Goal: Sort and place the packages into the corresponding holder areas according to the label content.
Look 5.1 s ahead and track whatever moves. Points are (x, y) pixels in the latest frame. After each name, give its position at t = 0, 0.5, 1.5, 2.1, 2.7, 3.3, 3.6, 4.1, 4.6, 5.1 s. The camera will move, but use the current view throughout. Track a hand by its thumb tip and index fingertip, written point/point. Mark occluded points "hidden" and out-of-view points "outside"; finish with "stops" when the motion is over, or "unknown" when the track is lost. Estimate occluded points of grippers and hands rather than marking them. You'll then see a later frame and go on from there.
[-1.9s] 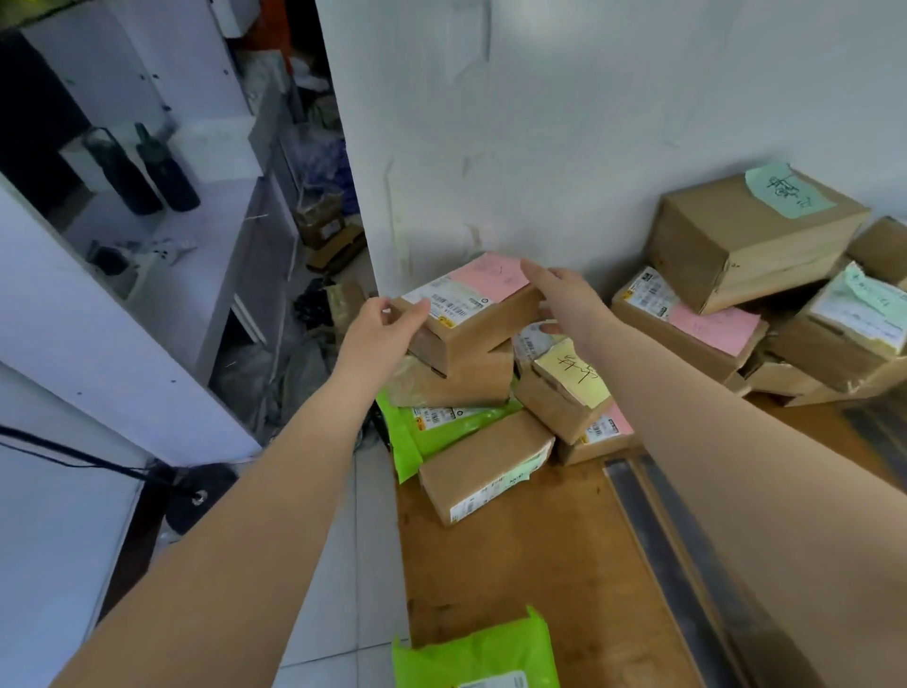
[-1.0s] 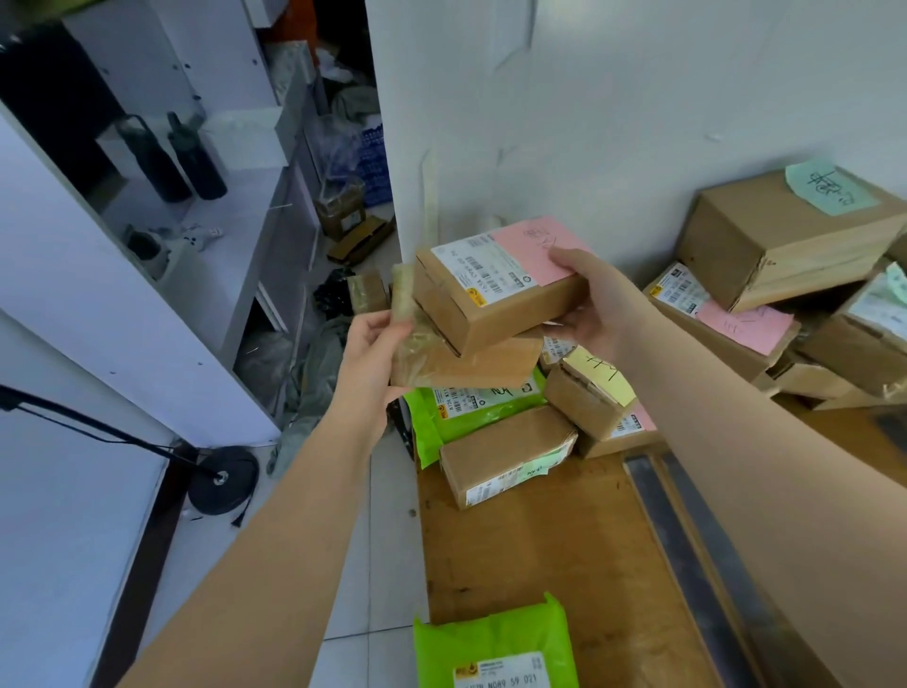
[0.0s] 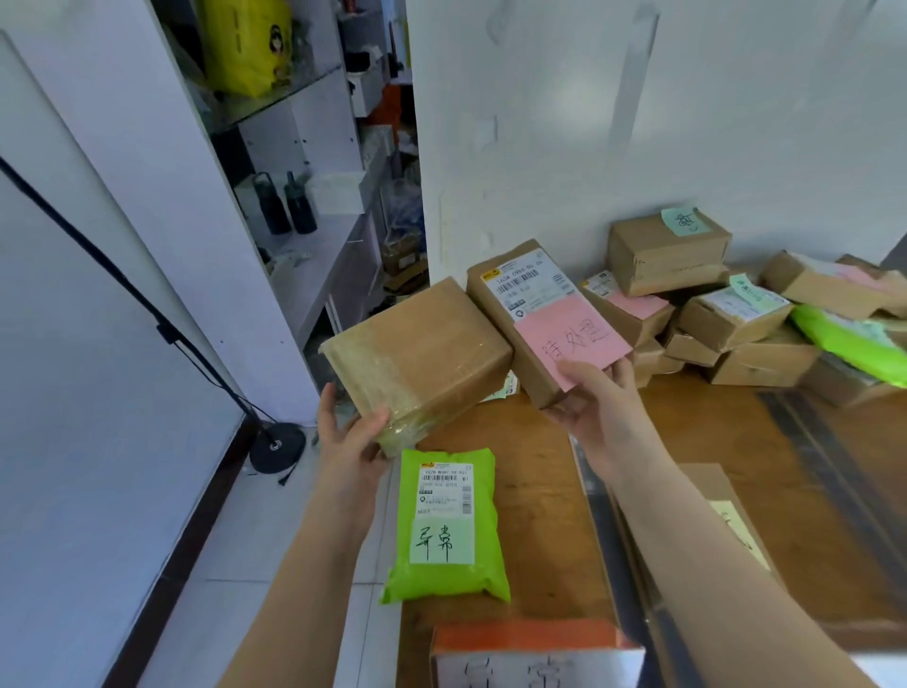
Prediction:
cardboard box with pink note: (547, 321) (545, 393) (616, 565) (715, 640) (862, 636) outside outside outside outside (821, 530)
larger taped cardboard box with green 处理中 note: (417, 363) (352, 423) (385, 673) outside outside outside outside outside outside (579, 592)
left hand: (390, 411)/(347, 370) (381, 516)/(254, 411) (303, 588)/(298, 617) (452, 587)/(430, 543) (570, 663)/(654, 685) (663, 660)/(660, 656) outside/(661, 663) outside/(691, 682) outside/(607, 669) (541, 659)/(504, 548)
right hand: (554, 364)/(578, 338) (550, 444)/(573, 418) outside/(631, 568) outside/(733, 655) outside/(838, 622) outside outside outside outside (843, 596)/(825, 563)

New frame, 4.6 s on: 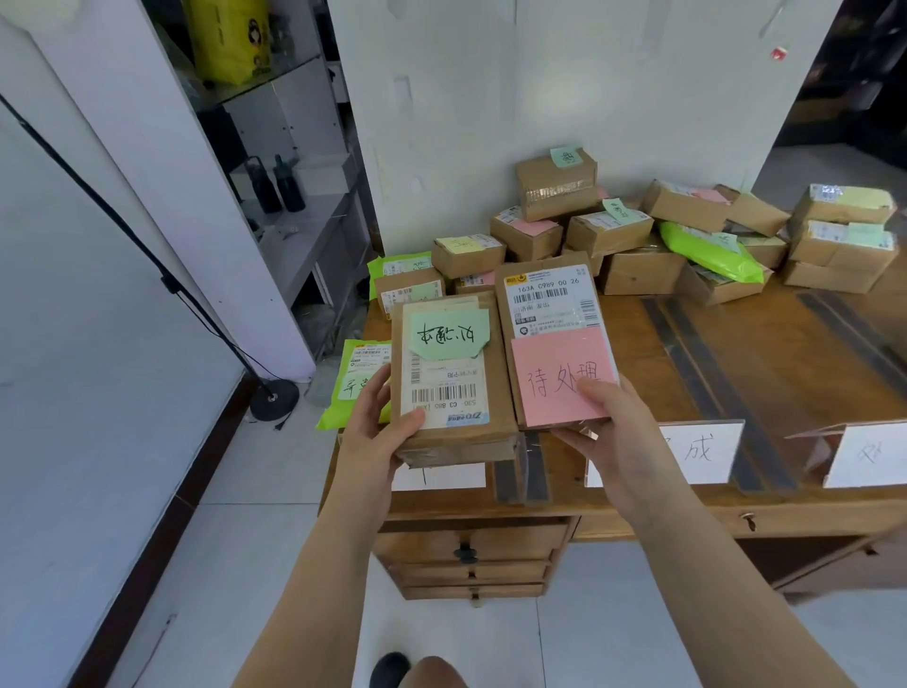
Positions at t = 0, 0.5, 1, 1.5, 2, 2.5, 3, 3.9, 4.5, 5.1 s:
cardboard box with pink note: (558, 342) (519, 284) (587, 251) (817, 271) outside outside outside outside outside outside
larger taped cardboard box with green 处理中 note: (451, 376) (406, 349) (445, 322) (618, 347) (868, 381) outside outside (783, 381) (777, 370) (773, 354)
left hand: (430, 410)/(396, 363) (361, 362)/(363, 333) (387, 308)/(398, 299) (572, 311)/(585, 304) (794, 274)/(789, 310) (894, 274)/(875, 286) (877, 238)/(875, 260) (806, 320)/(740, 348) (787, 323)/(756, 313) (865, 358)/(807, 316)
right hand: (572, 373)/(577, 358) (528, 318)/(530, 309) (595, 286)/(588, 280) (834, 305)/(802, 298) outside outside outside outside outside outside

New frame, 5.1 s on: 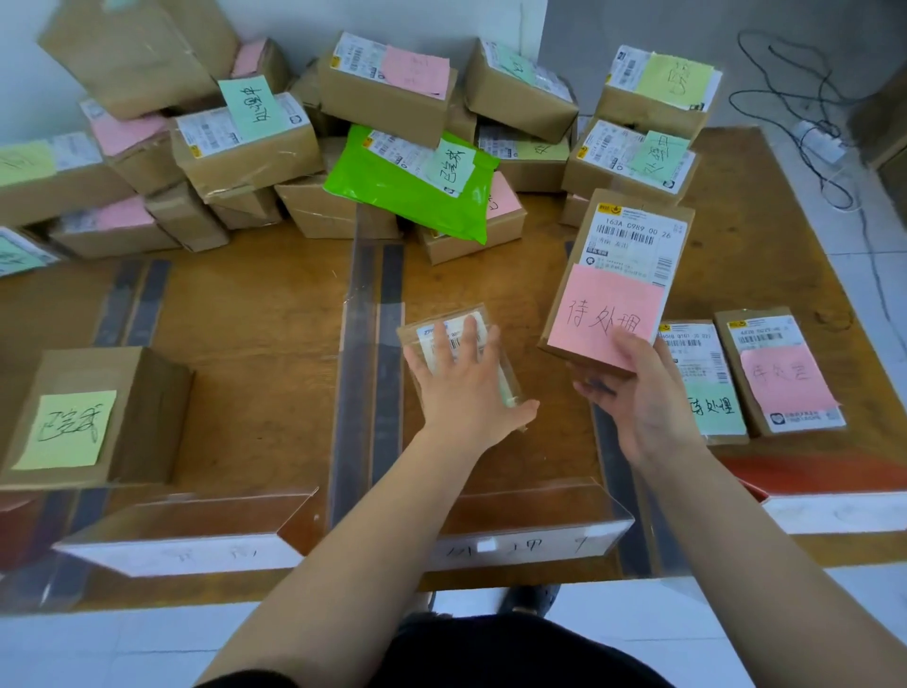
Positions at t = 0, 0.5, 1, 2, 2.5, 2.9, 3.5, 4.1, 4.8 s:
cardboard box with pink note: (618, 282) (606, 291) (601, 303) outside outside (885, 358) (856, 364) stops
larger taped cardboard box with green 处理中 note: (459, 362) (429, 366) (411, 386) stops
left hand: (539, 394)/(497, 317) (484, 398)/(455, 339) (481, 392)/(456, 345) outside outside (867, 380)/(851, 362) outside/(869, 306) outside/(868, 205) (726, 154)/(677, 163)
right hand: (610, 328)/(614, 312) (597, 335)/(602, 321) (595, 357)/(595, 338) outside outside outside/(895, 384) outside outside (786, 72)/(746, 48)

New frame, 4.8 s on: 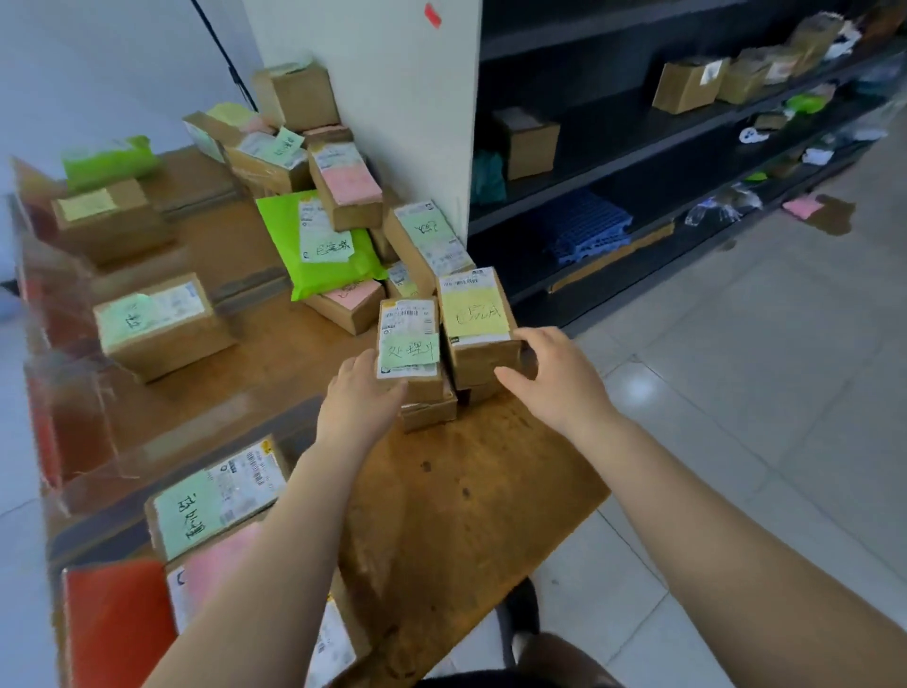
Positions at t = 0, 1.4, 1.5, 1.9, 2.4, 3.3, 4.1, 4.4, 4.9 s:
small cardboard box with green 处理中 note: (410, 345) (314, 344) (254, 378) outside hidden outside outside outside outside
cardboard box with yellow 已完成 note: (476, 321) (403, 305) (356, 323) outside outside outside outside outside outside
left hand: (404, 377)/(380, 352) (341, 372)/(283, 355) (281, 419)/(217, 399) outside unknown
right hand: (494, 363)/(507, 325) (449, 300)/(426, 278) (402, 329)/(377, 295) outside unknown

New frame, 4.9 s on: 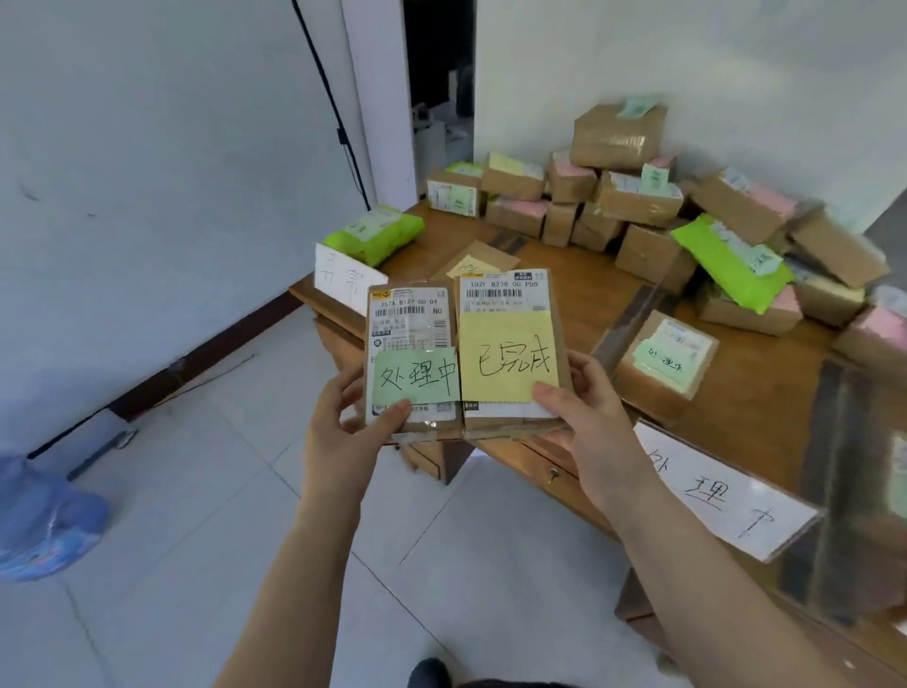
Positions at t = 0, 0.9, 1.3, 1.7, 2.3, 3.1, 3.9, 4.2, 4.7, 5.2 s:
small cardboard box with green 处理中 note: (412, 357) (740, 311) (800, 377) (774, 413) (750, 407) (731, 399) stops
cardboard box with yellow 已完成 note: (510, 350) (904, 304) outside outside outside (726, 254) (548, 277) (532, 297) (525, 288) (525, 288)
left hand: (404, 399)/(371, 363) (726, 331)/(705, 293) (797, 386)/(767, 354) (776, 419)/(743, 387) (779, 452)/(784, 416) (686, 246)/(697, 234) (517, 268)/(526, 257) (505, 290)/(518, 281) (543, 257)/(551, 237) (700, 221)/(712, 180)
right hand: (527, 385)/(541, 351) outside outside outside outside (746, 275)/(757, 261) (543, 282)/(564, 287) (525, 309)/(545, 307) (560, 271)/(587, 256) (779, 252)/(811, 216)

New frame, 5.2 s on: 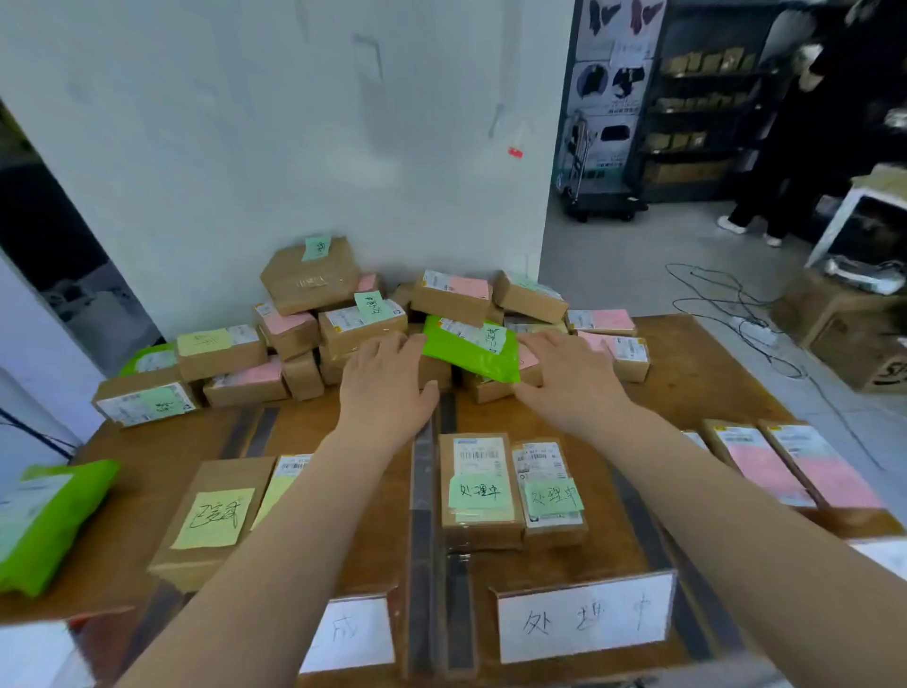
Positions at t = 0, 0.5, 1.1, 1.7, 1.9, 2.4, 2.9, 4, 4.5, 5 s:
small cardboard box with pink note: (452, 296) (452, 296) (452, 296) (458, 297) (458, 295) (479, 303) (498, 422) outside outside (189, 605)
cardboard box with green 已完成 note: (530, 296) (530, 296) (531, 295) (522, 314) (525, 314) (537, 315) (557, 403) (437, 568) (351, 638) (375, 521)
left hand: (433, 373)/(420, 327) (507, 342)/(484, 304) (467, 291)/(441, 273) (449, 287)/(416, 291) (448, 283)/(422, 287) (466, 280)/(441, 274) (471, 383)/(450, 374) outside/(234, 645) outside (125, 595)/(131, 566)
right hand: (512, 377)/(513, 330) (608, 341)/(602, 300) (557, 291)/(558, 280) (536, 286)/(546, 300) (536, 287)/(550, 296) (549, 281)/(568, 280) (588, 341)/(588, 350) (449, 642)/(444, 540) outside/(313, 685) (331, 549)/(359, 508)

